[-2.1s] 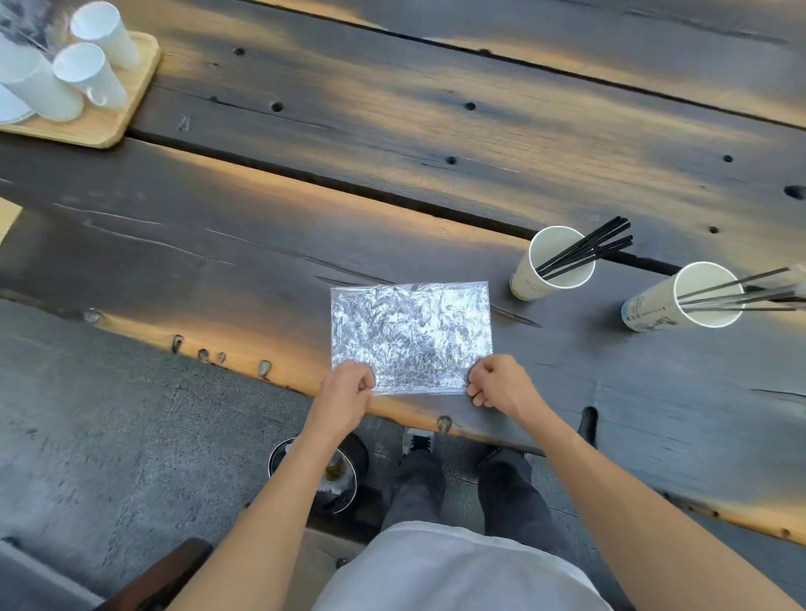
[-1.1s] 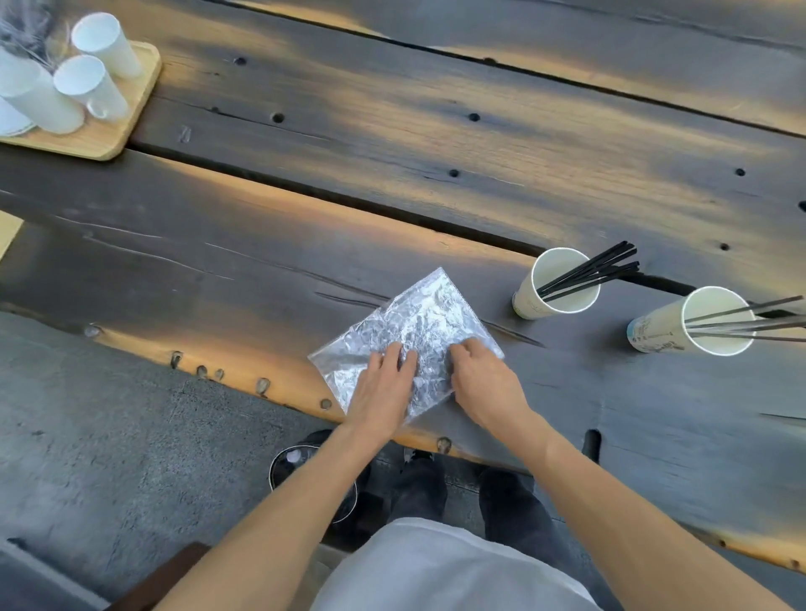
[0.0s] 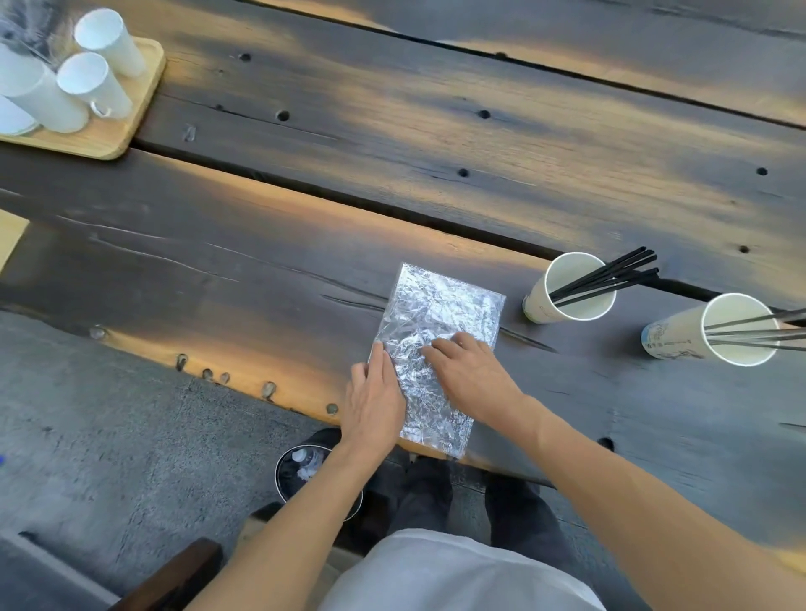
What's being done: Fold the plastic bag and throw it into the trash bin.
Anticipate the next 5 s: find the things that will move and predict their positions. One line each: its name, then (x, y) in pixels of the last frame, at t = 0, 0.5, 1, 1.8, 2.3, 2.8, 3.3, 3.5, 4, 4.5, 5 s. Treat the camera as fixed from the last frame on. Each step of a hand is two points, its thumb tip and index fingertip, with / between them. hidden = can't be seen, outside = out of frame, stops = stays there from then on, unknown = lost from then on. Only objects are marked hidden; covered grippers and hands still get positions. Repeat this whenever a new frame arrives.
clear plastic bag: (433, 359) (432, 357) (429, 360) (433, 356) (429, 374) (405, 378) (420, 369) (437, 362) (457, 374) (473, 392) (458, 424)
left hand: (390, 393)/(383, 356) (378, 417)/(373, 380) (384, 450)/(367, 403) (388, 317)/(379, 299) (381, 348)/(377, 345) (362, 351)/(369, 346) (359, 351)/(357, 368) (369, 338)/(359, 367) (376, 361)/(385, 365) (368, 364)/(382, 353) (374, 373)/(360, 346)
right hand: (449, 375)/(428, 351) (423, 337)/(383, 304) (420, 309)/(397, 264) (503, 344)/(497, 330) (508, 353)/(504, 338) (460, 340)/(461, 363) (464, 339)/(482, 366) (488, 340)/(490, 355) (521, 353)/(524, 362) (558, 348)/(548, 342) (534, 358)/(550, 328)

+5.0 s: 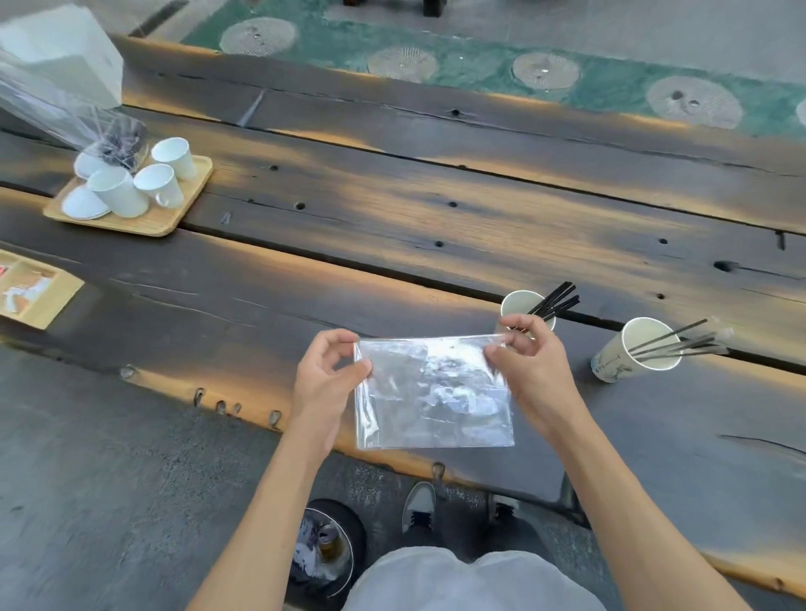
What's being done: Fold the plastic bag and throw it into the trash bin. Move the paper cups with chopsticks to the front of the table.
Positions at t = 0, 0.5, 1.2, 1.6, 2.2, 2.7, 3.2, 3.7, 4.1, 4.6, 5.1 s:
clear plastic bag: (433, 392) (403, 371) (234, 547) (287, 560) (303, 559) (291, 560) hidden hidden hidden hidden hidden
left hand: (371, 365)/(361, 342) (359, 413)/(359, 405) outside (317, 600)/(321, 601) (342, 576)/(343, 571) (330, 568)/(338, 562) (212, 540)/(173, 547) (273, 335)/(171, 285) (616, 227)/(562, 125) (749, 206)/(718, 97) (613, 277)/(559, 213)
right hand: (487, 349)/(497, 327) (443, 361)/(434, 362) (273, 494)/(290, 497) (306, 506)/(312, 510) (299, 518)/(303, 522) (297, 514)/(294, 519) (235, 499)/(229, 457) (295, 315)/(312, 217) (675, 202)/(763, 105) outside (762, 284)/(793, 257)

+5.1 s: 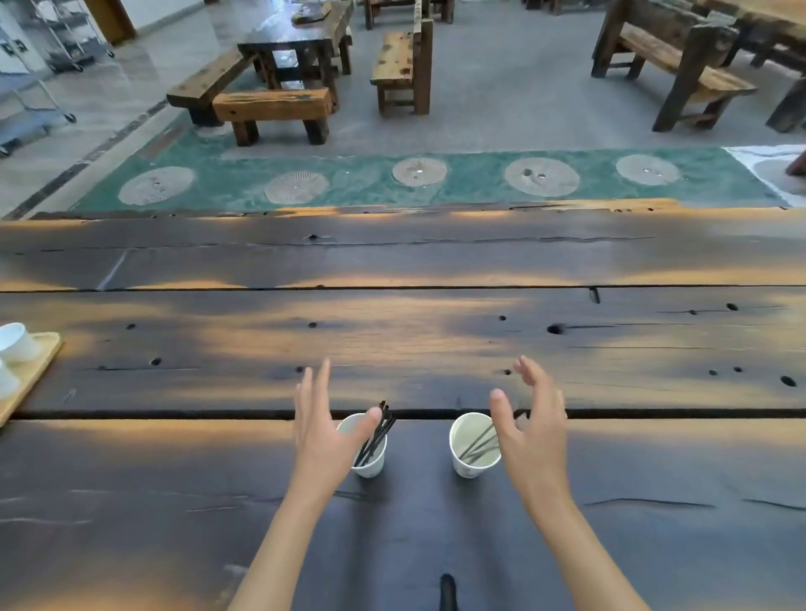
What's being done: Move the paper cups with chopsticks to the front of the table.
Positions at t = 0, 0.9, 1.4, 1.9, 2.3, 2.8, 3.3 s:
paper cup with black chopsticks: (365, 447) (361, 448) (365, 431) (376, 320) (377, 263) (379, 256) (380, 252)
paper cup with wrapped gray chopsticks: (475, 445) (477, 449) (481, 431) (471, 314) (454, 262) (447, 253) (447, 253)
left hand: (381, 409)/(328, 356) (392, 459)/(356, 426) (395, 441)/(361, 412) (399, 326)/(371, 307) (398, 267)/(374, 250) (396, 258)/(373, 244) (396, 258)/(363, 242)
right hand: (496, 391)/(515, 359) (459, 475)/(485, 434) (460, 447)/(484, 415) (451, 322)/(475, 301) (437, 267)/(455, 253) (431, 257)/(452, 240) (432, 262)/(452, 244)

